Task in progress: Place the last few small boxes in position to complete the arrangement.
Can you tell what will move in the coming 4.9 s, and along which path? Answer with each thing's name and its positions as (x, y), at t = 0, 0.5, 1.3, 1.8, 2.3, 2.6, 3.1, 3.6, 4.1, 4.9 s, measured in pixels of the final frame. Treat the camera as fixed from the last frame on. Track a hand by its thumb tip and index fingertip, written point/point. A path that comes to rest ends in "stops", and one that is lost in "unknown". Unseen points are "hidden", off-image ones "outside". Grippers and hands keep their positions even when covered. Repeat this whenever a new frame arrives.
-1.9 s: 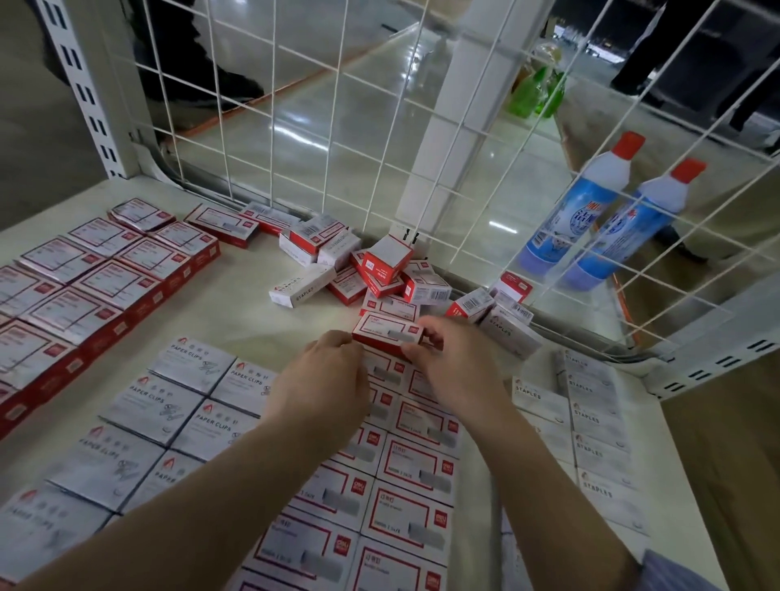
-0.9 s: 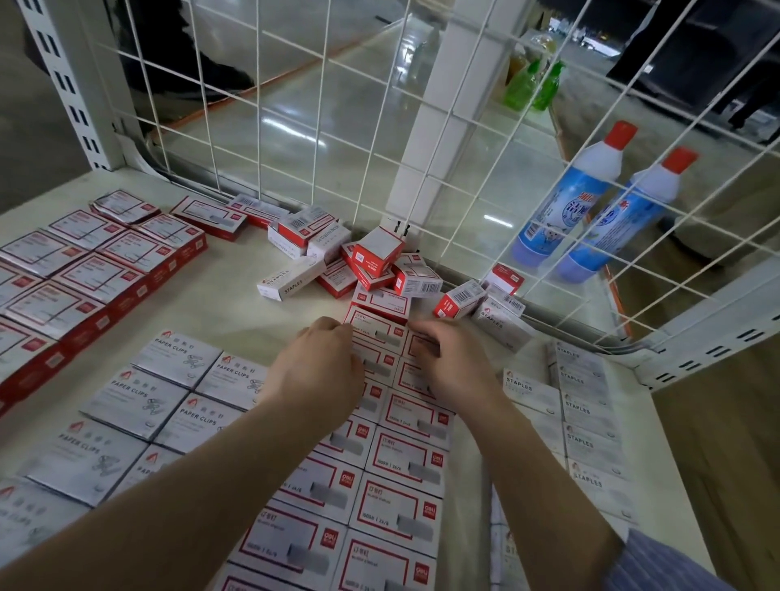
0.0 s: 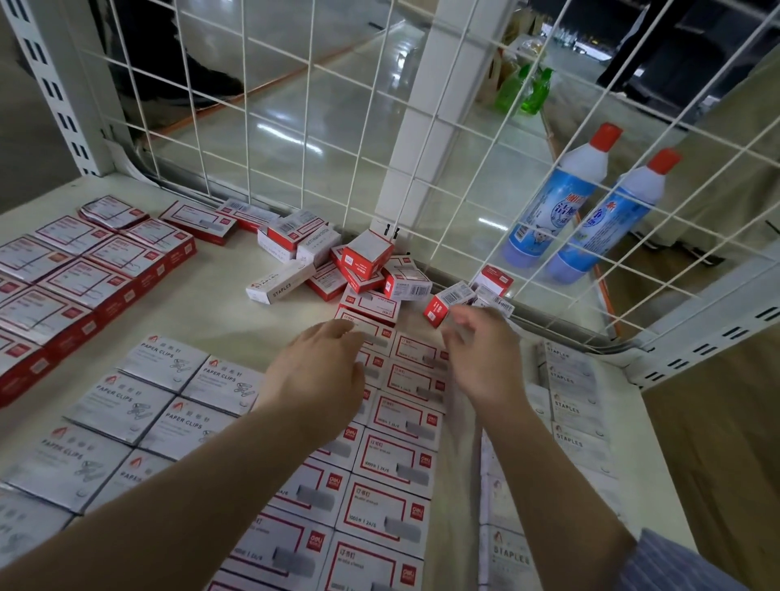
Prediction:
small red-and-white box: (448, 302) (449, 303) (456, 315) (435, 345) (421, 380) (421, 416) (404, 380) (421, 385) (412, 388) (276, 352)
left hand: (367, 344)/(379, 311) (387, 354)/(401, 330) (377, 354)/(388, 328) (427, 362)/(417, 307) (398, 364)/(402, 331) (397, 370)/(408, 366) (357, 349)/(375, 363) (382, 384)/(392, 368) (364, 370)/(377, 358) (208, 321)/(232, 284)
right hand: (443, 321)/(442, 305) (441, 302)/(463, 291) (446, 315)/(465, 302) (439, 336)/(451, 319) (471, 361)/(463, 344) (442, 389)/(432, 359) (398, 417)/(411, 364) (433, 406)/(438, 348) (414, 415)/(421, 369) (305, 372)/(319, 329)

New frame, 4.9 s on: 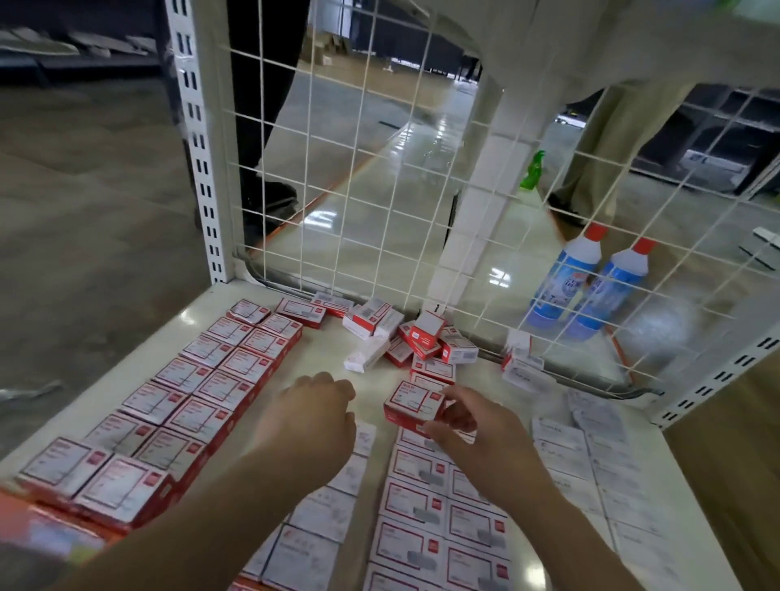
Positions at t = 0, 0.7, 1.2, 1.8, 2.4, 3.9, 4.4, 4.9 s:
small red-and-white box: (414, 406) (277, 381) (164, 393) (157, 401) (114, 421) stops
left hand: (358, 389)/(362, 363) (181, 394)/(198, 367) (122, 416)/(130, 393) (116, 451)/(131, 417) (118, 511)/(118, 472) (282, 424)/(296, 382) (334, 405)/(338, 396) (329, 404)/(340, 382)
right hand: (421, 419)/(423, 390) (280, 390)/(299, 356) (137, 401)/(198, 382) (175, 393)/(174, 371) (126, 413)/(123, 384) (345, 393)/(336, 383) (367, 359)/(372, 372) (365, 362)/(370, 373)

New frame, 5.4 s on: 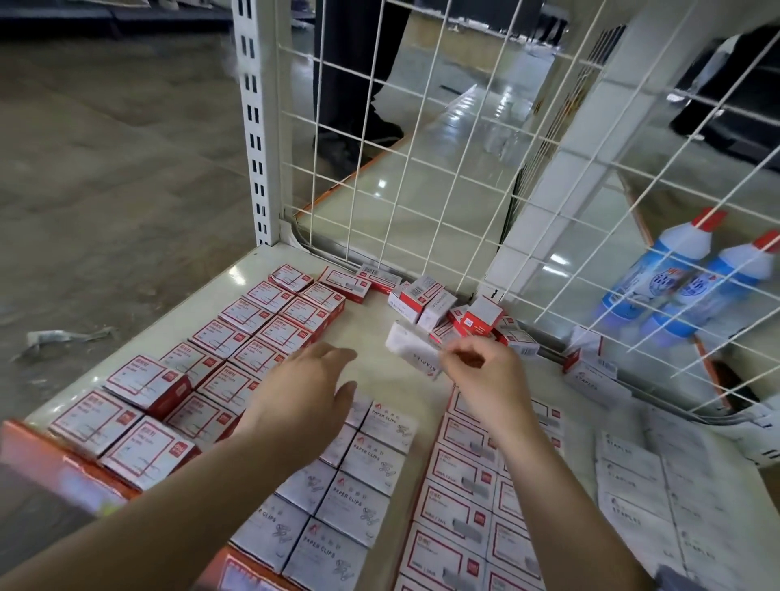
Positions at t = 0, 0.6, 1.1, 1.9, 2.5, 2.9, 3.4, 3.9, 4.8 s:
white staples box: (414, 349) (402, 376) (403, 389) (388, 379) (405, 383) (405, 388) (465, 416) (577, 447) (656, 440)
left hand: (360, 361)/(366, 320) (372, 355)/(385, 347) (383, 369)/(381, 339) (350, 347)/(357, 352) (368, 383)/(371, 360) (364, 387)/(368, 351) (395, 395)/(411, 363) (485, 433)/(507, 412) (621, 462)/(616, 439)
right hand: (439, 351)/(434, 349) (425, 376)/(423, 354) (420, 386)/(418, 382) (392, 416)/(406, 376) (429, 405)/(434, 348) (427, 408)/(430, 360) (479, 436)/(489, 388) (603, 475)/(596, 432) (676, 451)/(662, 424)

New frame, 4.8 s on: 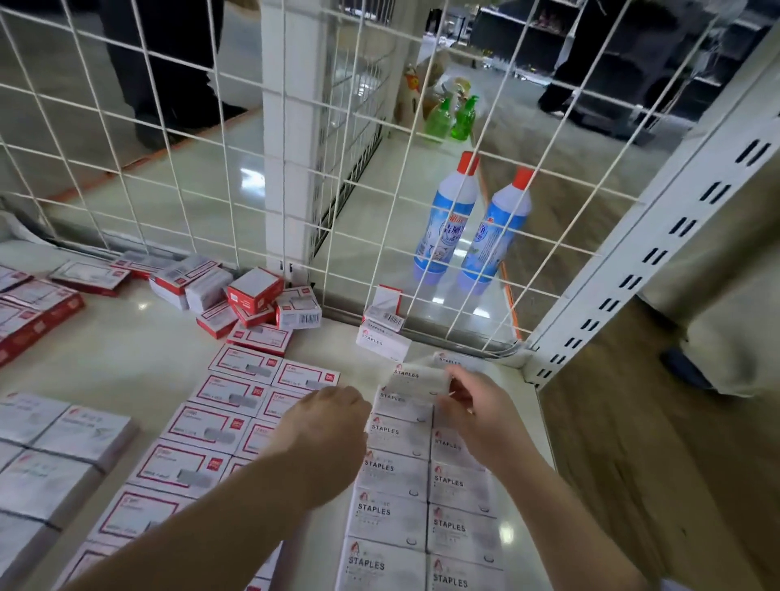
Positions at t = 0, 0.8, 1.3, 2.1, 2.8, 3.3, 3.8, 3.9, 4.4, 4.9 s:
white staples box: (417, 383) (404, 377) (405, 378) (397, 380) stops
white staples box: (383, 341) (383, 341) (383, 341) (380, 340) (389, 396) (394, 415) (406, 410) (408, 411) (415, 414) (419, 402)
left hand: (370, 413)/(379, 390) (393, 402)/(392, 367) (385, 400)/(391, 373) (319, 386)/(324, 353) (350, 391)/(349, 354) (356, 396)/(358, 375) (368, 407)/(373, 391) (371, 412)/(377, 401) (377, 412)/(385, 408) (379, 402)/(376, 365)
right hand: (435, 389)/(429, 366) (437, 386)/(425, 377) (440, 385)/(419, 372) (406, 339)/(404, 331) (418, 389)/(408, 382) (423, 413)/(414, 393) (419, 442)/(420, 394) (425, 441)/(425, 390) (434, 441)/(432, 388) (436, 426)/(432, 390)

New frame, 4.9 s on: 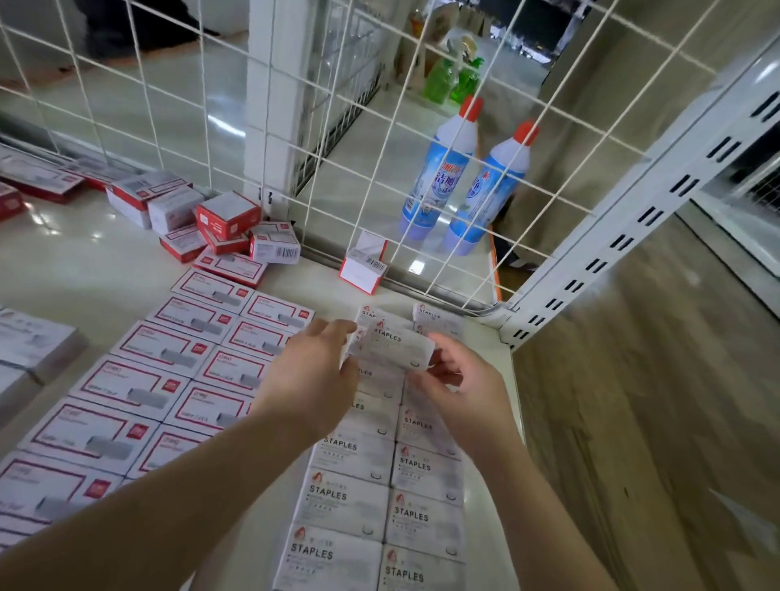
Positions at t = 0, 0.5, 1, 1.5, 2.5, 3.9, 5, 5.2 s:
white staples box: (396, 345) (413, 300) (377, 290) (384, 296) (385, 300) stops
small red-and-white box: (362, 271) (362, 271) (362, 271) (362, 271) (362, 271) (323, 277) (263, 361) (269, 376)
left hand: (355, 340)/(355, 304) (356, 333)/(372, 307) (354, 328)/(371, 310) (362, 318)/(373, 296) (377, 310)/(373, 296) (270, 299)/(276, 275) (248, 341)/(260, 362) (254, 347)/(274, 330)
right hand: (411, 369)/(411, 334) (423, 316)/(428, 293) (395, 306)/(399, 271) (401, 308)/(397, 296) (412, 305)/(403, 290) (345, 288)/(348, 257) (320, 394)/(330, 337) (307, 375)/(308, 335)

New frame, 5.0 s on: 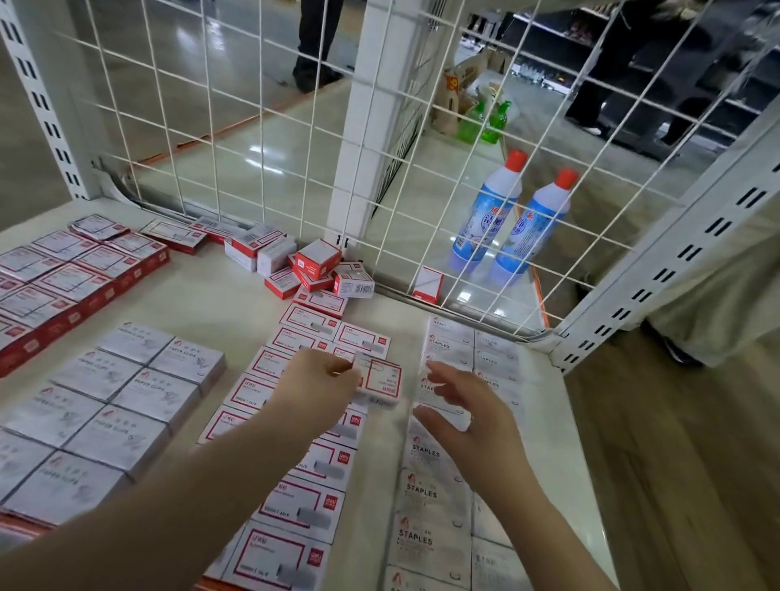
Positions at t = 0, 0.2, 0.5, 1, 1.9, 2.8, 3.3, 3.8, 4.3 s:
small red-and-white box: (377, 378) (384, 390) (385, 402) (399, 373) (403, 408) (385, 387) (376, 383) (348, 372) (254, 337)
left hand: (354, 363)/(364, 380) (361, 368)/(371, 354) (369, 376)/(377, 360) (385, 381)/(388, 364) (381, 399)/(386, 377) (354, 378)/(360, 354) (343, 370)/(349, 351) (299, 363)/(307, 330) (165, 335)/(193, 305)
right hand: (413, 407)/(423, 359) (404, 390)/(405, 358) (395, 391)/(381, 379) (413, 371)/(417, 342) (410, 378)/(396, 360) (392, 416)/(395, 370) (384, 411)/(386, 364) (350, 396)/(355, 363) (255, 355)/(278, 317)

